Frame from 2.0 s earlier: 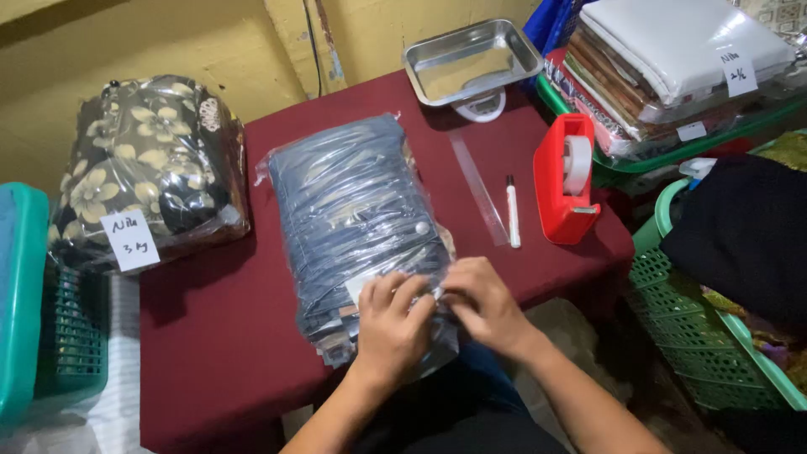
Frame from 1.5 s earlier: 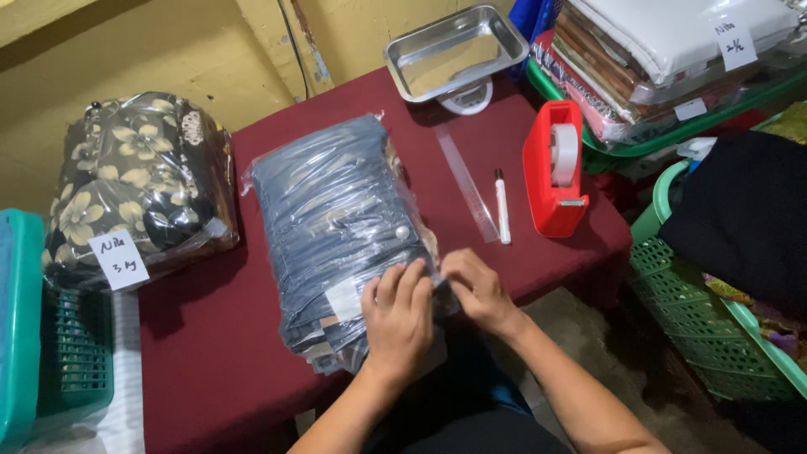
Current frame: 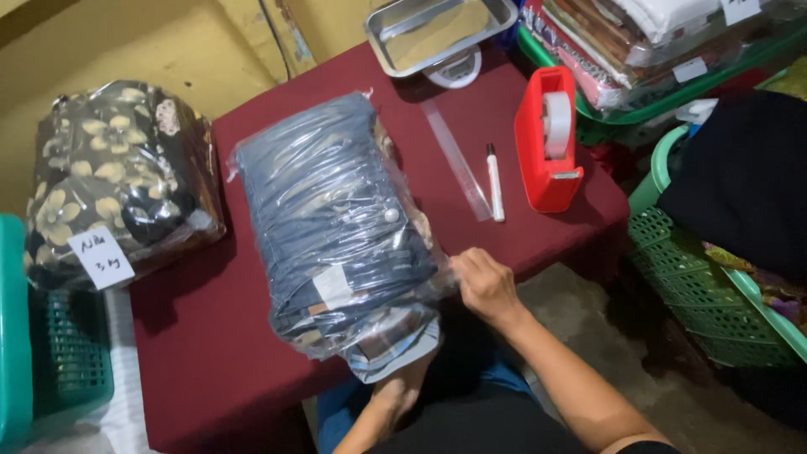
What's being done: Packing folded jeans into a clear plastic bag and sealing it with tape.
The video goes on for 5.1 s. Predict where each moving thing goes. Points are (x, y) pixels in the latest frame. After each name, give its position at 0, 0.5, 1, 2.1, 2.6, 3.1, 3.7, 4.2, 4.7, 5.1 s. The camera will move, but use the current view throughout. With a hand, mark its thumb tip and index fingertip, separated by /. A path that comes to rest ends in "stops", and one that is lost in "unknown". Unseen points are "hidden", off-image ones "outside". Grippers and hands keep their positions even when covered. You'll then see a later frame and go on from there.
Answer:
clear plastic bag of folded jeans: (335, 227) (338, 239) (337, 262) (350, 249) (369, 247) (347, 279) (316, 269) (307, 257) (314, 242) (316, 236)
left hand: (445, 363)/(450, 346) (413, 336)/(419, 320) (354, 362)/(322, 354) (308, 408)/(305, 403) (355, 405)/(346, 398) (333, 408)/(330, 397) (342, 445)/(337, 436) (377, 402)/(387, 366) (386, 427)/(398, 407) (387, 425)/(401, 403)
right hand: (465, 273)/(454, 264) (466, 334)/(467, 334) (438, 341)/(440, 344) (503, 338)/(503, 332) (477, 426)/(473, 424) (398, 376)/(370, 372) (357, 334)/(321, 322) (348, 342)/(311, 330) (353, 311)/(314, 295) (358, 310)/(324, 307)

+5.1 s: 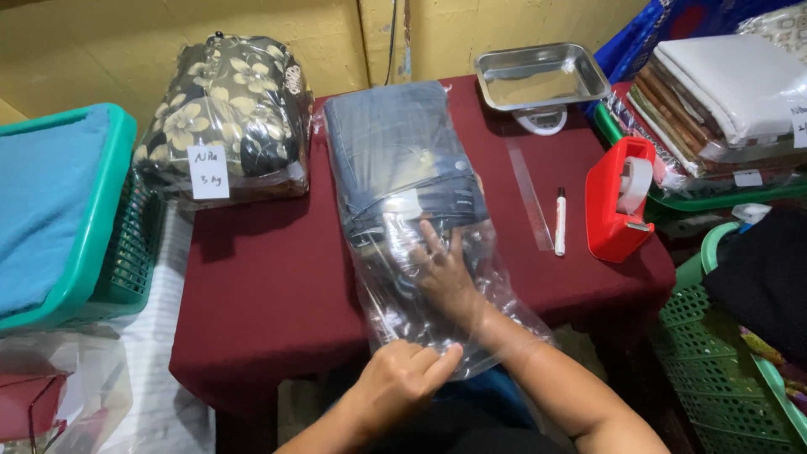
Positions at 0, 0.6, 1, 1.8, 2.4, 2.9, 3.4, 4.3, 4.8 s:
clear plastic bag of folded jeans: (411, 189) (420, 187) (423, 182) (421, 184) (413, 182) (405, 181) (396, 178) (403, 173) (410, 170)
left hand: (435, 370)/(456, 351) (482, 254)/(503, 220) (525, 295)/(527, 283) (560, 326)/(560, 319) (386, 289)/(353, 268) (409, 330)/(407, 342) (412, 341)/(409, 348) (483, 268)/(507, 236) (498, 279)/(504, 268)
right hand: (411, 276)/(389, 258) (488, 336)/(485, 308) (461, 276)/(460, 237) (446, 261)/(446, 224) (407, 278)/(406, 246) (383, 260)/(369, 232) (384, 255)/(367, 230) (428, 262)/(423, 222) (418, 268)/(420, 219)

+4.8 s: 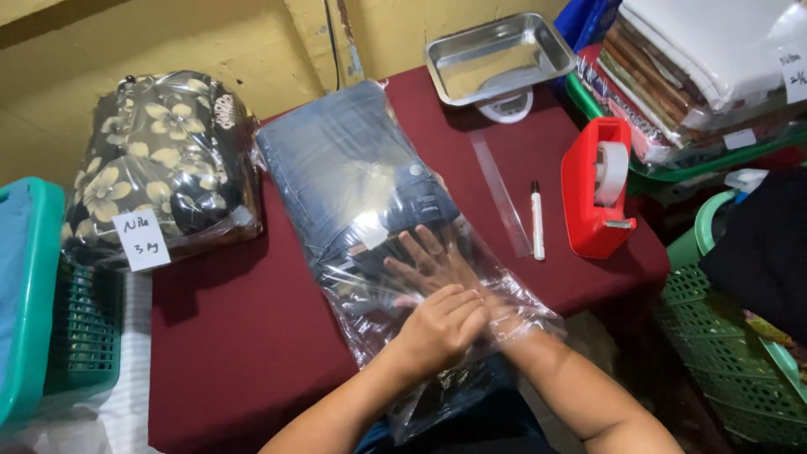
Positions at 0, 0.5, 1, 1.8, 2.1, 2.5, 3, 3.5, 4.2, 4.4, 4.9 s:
clear plastic bag of folded jeans: (366, 208) (364, 207) (367, 214) (358, 212) (365, 216) (418, 260) (417, 252) (393, 274) (355, 296) (341, 304) (317, 337)
left hand: (477, 323)/(483, 310) (478, 325)/(478, 316) (471, 344)/(480, 330) (339, 284)/(298, 253) (376, 305)/(334, 256) (414, 397)/(409, 352) (270, 241)/(279, 238) (321, 440)/(311, 416) (384, 406)/(380, 371) (373, 409)/(372, 373) (357, 402)/(369, 399)
right hand: (395, 307)/(385, 261) (395, 298)/(386, 260) (402, 310)/(393, 269) (448, 214)/(451, 182) (446, 212)/(433, 198) (522, 221)/(502, 213) (565, 262)/(559, 244) (490, 160)/(478, 163) (314, 358)/(280, 319) (302, 364)/(272, 318) (299, 375)/(274, 342)

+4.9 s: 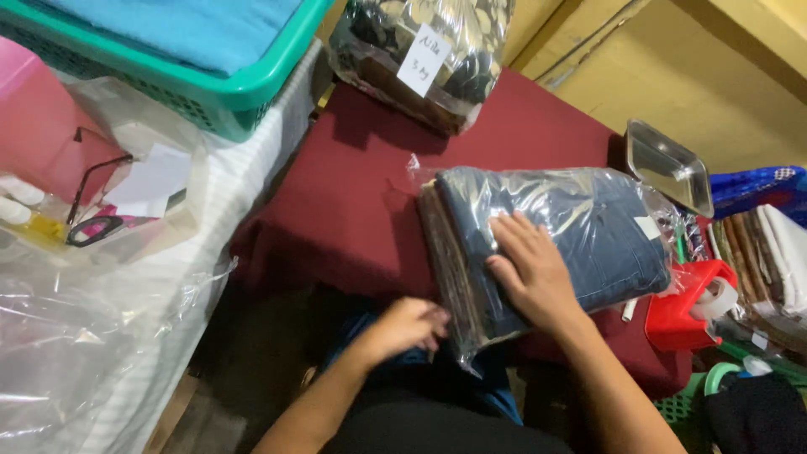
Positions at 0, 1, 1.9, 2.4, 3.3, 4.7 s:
clear plastic bag of folded jeans: (549, 246) (561, 244) (557, 257) (570, 243) (567, 248) (561, 212)
left hand: (442, 317)/(446, 322) (429, 153)/(438, 168) (466, 222)/(442, 218) (467, 254)/(446, 248) (446, 299)/(432, 300) (572, 136)/(563, 154)
right hand: (491, 261)/(491, 221) (567, 262)/(582, 230) (662, 248)/(657, 248) (653, 291)/(658, 295) (646, 338)/(661, 338) (641, 254)/(622, 233)

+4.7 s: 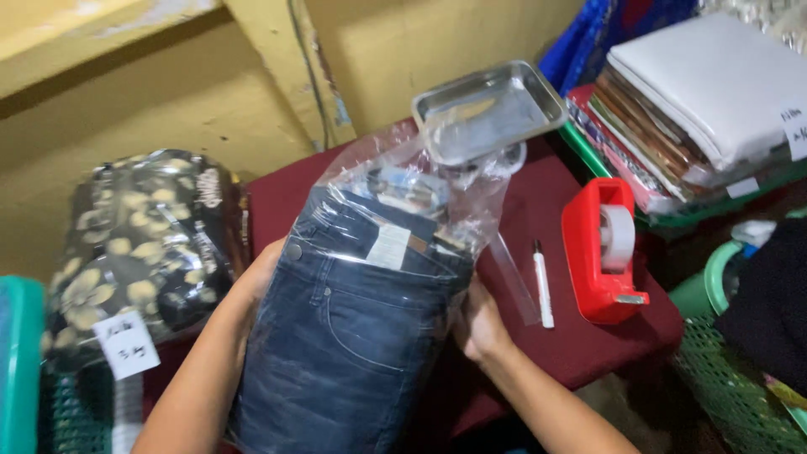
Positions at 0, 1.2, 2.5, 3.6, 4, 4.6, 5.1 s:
clear plastic bag of folded jeans: (359, 309) (311, 360) (293, 384) (289, 371) (290, 394) (293, 390) (316, 387)
left hand: (309, 236)/(327, 244) (30, 416)/(74, 401) (97, 397)/(104, 351) (30, 347)/(95, 331) (16, 357)/(96, 345) (19, 354)/(96, 326) (97, 385)/(138, 372)
right hand: (469, 267)/(437, 264) (408, 179)/(384, 164) (334, 221)/(343, 235) (373, 190)/(352, 220) (380, 201)/(362, 227) (376, 212)/(362, 215) (409, 243)/(376, 245)

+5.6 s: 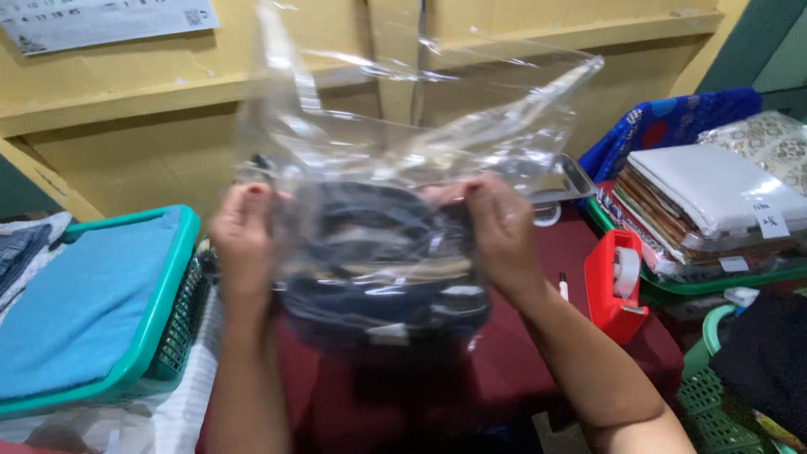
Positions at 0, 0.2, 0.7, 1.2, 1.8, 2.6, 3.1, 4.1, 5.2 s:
clear plastic bag of folded jeans: (381, 259) (347, 258) (462, 341) (456, 394) (460, 381) (431, 293) (417, 262) (409, 275) (418, 273)
left hand: (259, 185)/(276, 194) (245, 144)/(258, 148) (510, 227)/(505, 229) (572, 339)/(571, 339) outside (359, 275)/(370, 276) (341, 308)/(337, 296) (413, 421)/(387, 381) (355, 386)/(360, 382)
right hand: (473, 183)/(447, 199) (443, 206)/(422, 218) (572, 351)/(553, 357) outside (603, 452)/outside (439, 396)/(437, 406) (375, 378)/(371, 385) (482, 413)/(478, 376) (508, 381)/(506, 361)

